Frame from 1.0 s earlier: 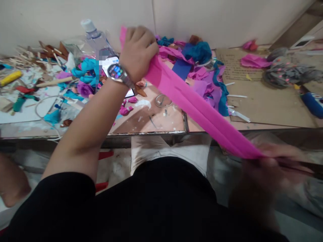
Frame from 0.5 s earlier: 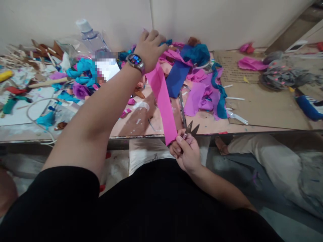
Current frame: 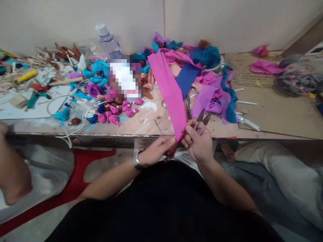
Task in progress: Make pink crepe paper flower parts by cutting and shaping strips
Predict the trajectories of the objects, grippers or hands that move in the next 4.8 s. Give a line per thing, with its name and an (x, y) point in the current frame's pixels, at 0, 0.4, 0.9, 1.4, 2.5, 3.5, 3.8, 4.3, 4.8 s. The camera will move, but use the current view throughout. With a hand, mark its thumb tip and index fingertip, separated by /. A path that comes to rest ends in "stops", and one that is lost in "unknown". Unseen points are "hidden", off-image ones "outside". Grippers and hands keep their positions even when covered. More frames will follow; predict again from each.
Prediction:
long pink crepe paper strip: (170, 91) (171, 98) stops
pink-handled thread snips: (198, 124) (196, 140) (198, 145) (192, 166) (190, 165) (190, 164) (191, 164) (192, 166) (192, 167)
left hand: (175, 135)/(175, 151) (168, 132)/(182, 136) (180, 139)/(181, 142) (180, 135)/(178, 141) (180, 138)/(176, 146) stops
right hand: (185, 125)/(187, 127) (183, 142)/(183, 144) (198, 144)/(188, 143) (198, 158)/(184, 163) (195, 150)/(185, 158) (191, 149)/(185, 158) (192, 149)/(184, 158) (194, 151)/(184, 160) (194, 152)/(183, 161)

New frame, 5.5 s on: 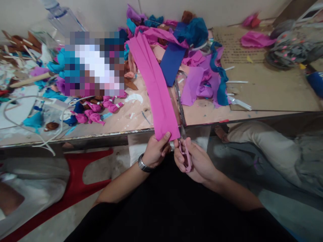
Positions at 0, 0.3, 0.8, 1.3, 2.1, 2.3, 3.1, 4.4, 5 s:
pink-handled thread snips: (184, 152) (185, 152) (185, 152) (185, 150) (189, 148) (194, 149) (190, 161) (188, 151) (186, 149)
left hand: (172, 131)/(170, 143) (172, 132)/(169, 142) (171, 133)/(169, 142) (172, 134)/(168, 143) (169, 133)/(166, 143) (165, 130)/(170, 139) (170, 135)/(171, 142) stops
right hand: (186, 136)/(177, 147) (184, 137)/(177, 148) (186, 136)/(176, 147) (187, 135)/(175, 147) (192, 135)/(180, 147) (200, 137)/(185, 144) (192, 150)/(179, 159) (188, 142)/(176, 149) (185, 140)/(175, 146)

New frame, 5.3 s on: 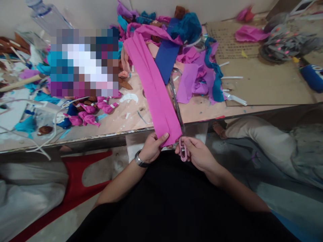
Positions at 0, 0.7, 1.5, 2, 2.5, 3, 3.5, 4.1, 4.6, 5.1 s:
long pink crepe paper strip: (154, 90) (152, 93) (152, 96) (153, 97) (155, 98) (152, 98) (152, 101) (150, 105) (149, 104) (132, 57)
pink-handled thread snips: (183, 147) (187, 143) (185, 152) (188, 150) (186, 148) (185, 152) (199, 129) (153, 85) (143, 36) outside
left hand: (170, 134)/(170, 136) (169, 138)/(170, 139) (166, 134)/(167, 134) (168, 138)/(167, 135) (169, 136)/(168, 139) (163, 137)/(163, 137) (164, 136)/(166, 135) (163, 138)/(162, 131) (162, 142)/(163, 133) (141, 108)/(138, 94)
right hand: (183, 137)/(176, 146) (187, 131)/(183, 143) (185, 135)/(186, 154) (177, 149)/(185, 159) (190, 136)/(182, 158) (179, 157)/(189, 161) (187, 130)/(190, 135) (149, 97)/(148, 94) (133, 51)/(135, 49) (127, 14)/outside

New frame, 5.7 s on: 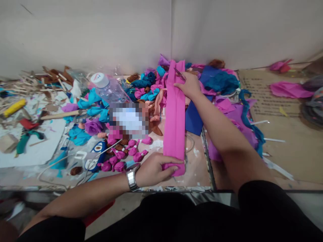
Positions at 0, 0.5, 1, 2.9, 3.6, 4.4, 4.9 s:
long pink crepe paper strip: (175, 117) (173, 115) (173, 118) (170, 114) (174, 113) (173, 111) (175, 108)
pink-handled thread snips: (180, 75) (178, 78) (179, 79) hidden (189, 135) (195, 148) (188, 171)
left hand: (177, 169)/(182, 161) (176, 166)/(179, 158) (176, 167)/(181, 158) (175, 158)/(178, 142) (176, 144)/(173, 136) (174, 143)/(171, 132) (174, 143)/(170, 132)
right hand: (172, 84)/(174, 76) (176, 84)/(173, 72) (177, 80)/(174, 74) unknown

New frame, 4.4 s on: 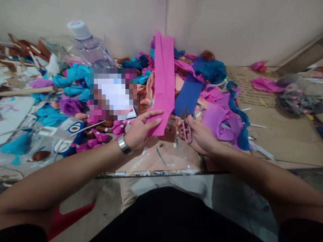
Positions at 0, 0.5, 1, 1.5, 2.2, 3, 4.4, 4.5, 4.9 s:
pink-handled thread snips: (186, 126) (179, 146) (177, 147) (176, 145) (175, 145) (175, 145) (176, 144) stops
left hand: (165, 120)/(162, 112) (165, 120)/(161, 112) (166, 122)/(162, 115) (169, 125)/(164, 117) (168, 128)/(165, 120) (168, 130)/(166, 120) stops
right hand: (186, 113)/(181, 125) (173, 146)/(170, 146) (172, 147)/(168, 148) (173, 142)/(167, 145) (174, 142)/(168, 154) (172, 142)/(167, 158) (172, 137)/(169, 151) stops

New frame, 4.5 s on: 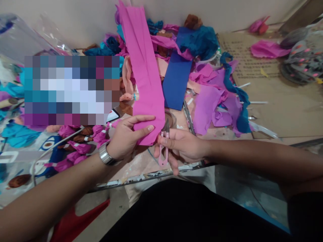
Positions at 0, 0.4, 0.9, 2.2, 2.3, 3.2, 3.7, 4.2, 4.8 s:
long pink crepe paper strip: (144, 75) (145, 76) (146, 77) (148, 78) (148, 78) (148, 82) stops
pink-handled thread snips: (164, 144) (165, 144) (165, 140) (169, 140) (169, 141) (165, 142) (164, 142) (164, 140) (164, 136)
right hand: (158, 137)/(157, 156) (159, 138)/(158, 154) (157, 133)/(157, 146) (162, 131)/(162, 139) (163, 132)/(161, 140) (160, 139)/(159, 148) (159, 140)/(159, 147) (159, 137)/(161, 141) (159, 135)/(161, 145)

